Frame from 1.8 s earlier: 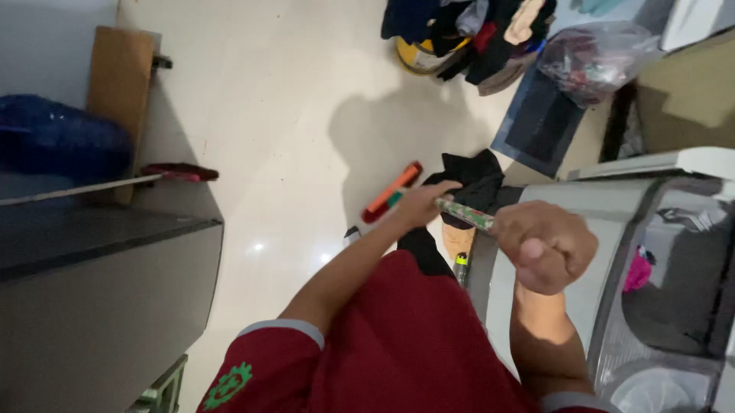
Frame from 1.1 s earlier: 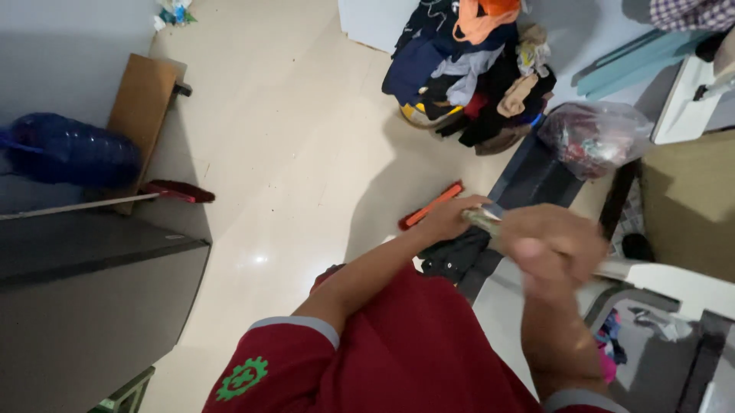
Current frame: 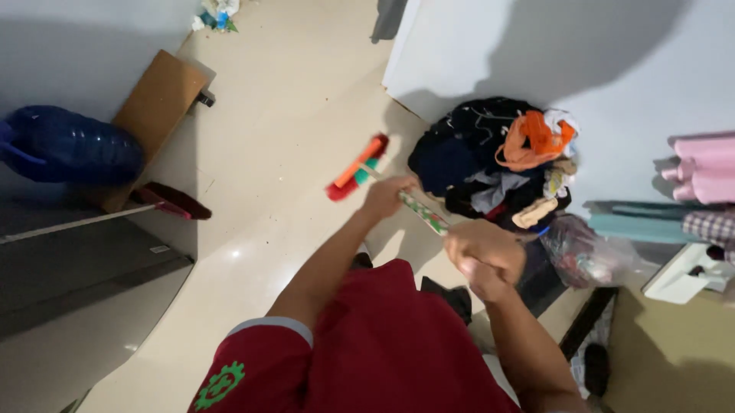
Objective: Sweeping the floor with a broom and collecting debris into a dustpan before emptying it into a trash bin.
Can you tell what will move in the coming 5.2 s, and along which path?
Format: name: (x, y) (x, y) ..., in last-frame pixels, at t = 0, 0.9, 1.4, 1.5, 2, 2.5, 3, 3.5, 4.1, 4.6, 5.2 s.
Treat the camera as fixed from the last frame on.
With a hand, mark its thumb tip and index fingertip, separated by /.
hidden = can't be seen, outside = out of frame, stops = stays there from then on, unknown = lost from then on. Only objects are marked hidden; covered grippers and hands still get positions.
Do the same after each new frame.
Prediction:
orange broom with green floral handle: (411, 203) (399, 88) outside (364, 11) (281, 185) (215, 89) (189, 198) (173, 72) (160, 12) (111, 25) outside
left hand: (405, 195)/(414, 183) (399, 101)/(405, 94) (378, 45)/(369, 39) (371, 64)/(360, 59) (295, 205)/(280, 195) (255, 99)/(236, 85) (214, 204)/(200, 193) (219, 83)/(206, 75) (209, 39)/(197, 31) (161, 69)/(144, 54) outside
right hand: (464, 260)/(477, 272) (460, 71)/(467, 85) outside outside (268, 121)/(272, 127) (173, 40)/(179, 35) (165, 132)/(174, 135) outside outside outside outside

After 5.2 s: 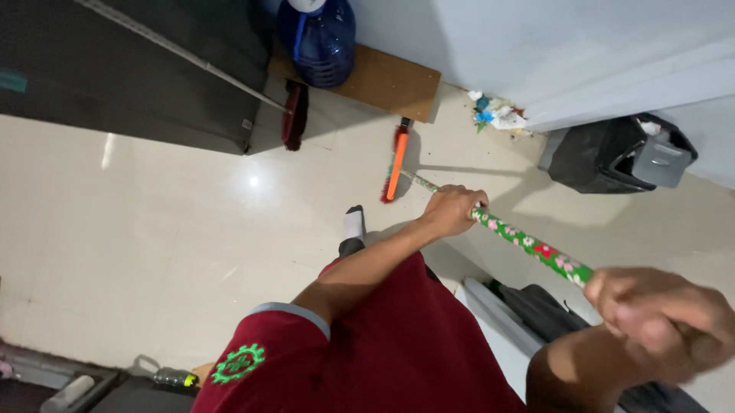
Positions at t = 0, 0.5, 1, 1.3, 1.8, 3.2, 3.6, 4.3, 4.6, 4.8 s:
orange broom with green floral handle: (482, 217) (429, 167) (498, 224) (496, 257) (513, 233) (608, 339) (656, 345) (707, 244) (692, 217) (706, 187)
left hand: (478, 216)/(482, 205) (412, 167)/(427, 155) (484, 224)/(498, 211) (491, 269)/(486, 255) (507, 225)/(509, 222) (558, 311)/(556, 306) (627, 342)/(621, 329) (700, 245)/(680, 239) (653, 232)/(650, 229) (661, 201)/(674, 190)
right hand: (657, 303)/(629, 289) (532, 199)/(524, 211) (648, 287)/(628, 288) (690, 360)/(671, 368) (556, 355)/(556, 366) outside outside outside outside outside

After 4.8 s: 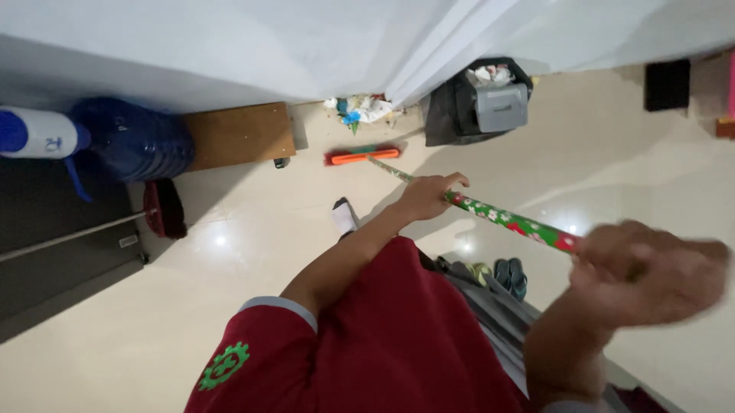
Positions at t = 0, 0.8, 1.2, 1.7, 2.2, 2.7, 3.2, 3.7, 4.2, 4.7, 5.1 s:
orange broom with green floral handle: (457, 200) (445, 134) (462, 121) (466, 117) (462, 139) (448, 145) (423, 38) (415, 28) hidden hidden hidden
left hand: (460, 199)/(466, 184) (426, 144)/(435, 130) (442, 137)/(450, 124) (447, 125)/(452, 118) (442, 147)/(451, 130) (442, 152)/(442, 125) (419, 84)/(413, 73) (426, 85)/(397, 47) (562, 162)/(561, 146) outside outside
right hand: (656, 241)/(649, 247) (641, 43)/(600, 63) (663, 12)/(628, 33) (659, 80)/(629, 93) (653, 96)/(622, 118) (670, 101)/(639, 98) (488, 128)/(503, 89) (539, 210)/(544, 201) (625, 196)/(632, 194) outside outside

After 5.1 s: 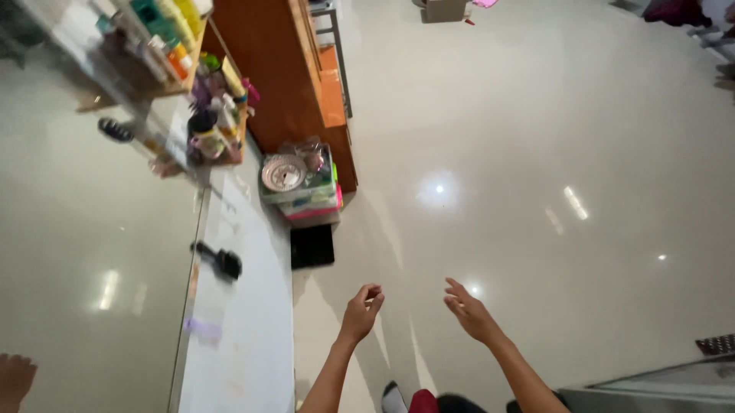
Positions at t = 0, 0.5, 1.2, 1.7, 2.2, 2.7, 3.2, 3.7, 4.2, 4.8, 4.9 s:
left hand: (381, 293)/(380, 288) (403, 173)/(397, 166) (393, 74)/(393, 79) (404, 14)/(402, 18) outside outside outside outside outside outside outside
right hand: (446, 296)/(448, 277) (463, 175)/(469, 165) (434, 58)/(437, 53) (435, 10)/(438, 11) outside outside outside outside outside outside outside

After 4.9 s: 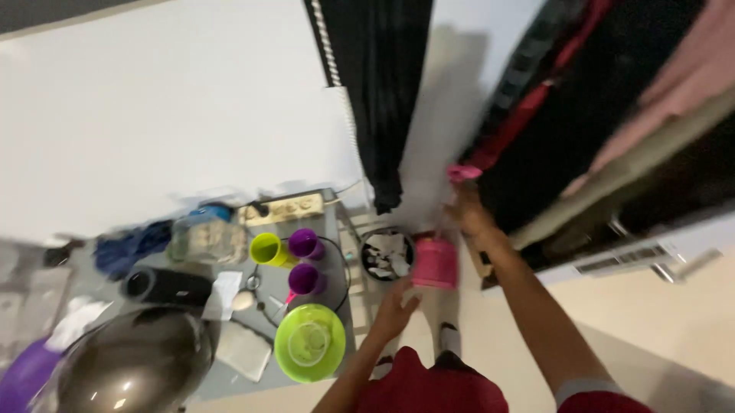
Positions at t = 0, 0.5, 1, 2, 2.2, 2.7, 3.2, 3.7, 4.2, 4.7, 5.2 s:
pink long-handled dustpan: (438, 243) (435, 250) (431, 284) outside outside outside outside outside outside outside outside
left hand: (418, 295)/(410, 276) (400, 315)/(386, 303) (420, 344)/(397, 334) outside outside outside outside outside outside outside outside
right hand: (443, 204)/(452, 178) (449, 188)/(443, 181) (414, 272)/(407, 277) outside outside outside outside outside outside outside outside

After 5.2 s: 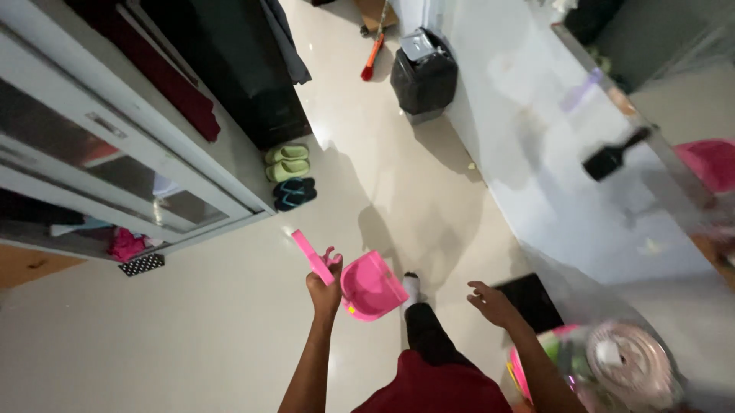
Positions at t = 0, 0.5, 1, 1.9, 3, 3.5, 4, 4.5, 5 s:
pink long-handled dustpan: (365, 287) (344, 154) (334, 63) outside outside outside outside outside outside
black trash bin with gray swing lid: (424, 76) (424, 76) (424, 76) (424, 95) (422, 103) (416, 137) (428, 122) (429, 127) (426, 96)
left hand: (339, 261)/(342, 268) (315, 138)/(315, 142) (314, 44)/(314, 48) outside outside outside outside outside outside
right hand: (467, 297)/(468, 281) (437, 151)/(438, 144) (418, 82)/(422, 74) (427, 51)/(437, 51) (421, 55)/(425, 62) (411, 98)/(416, 103) (414, 76)/(419, 82) (420, 77)/(421, 80) (437, 38)/(440, 44)

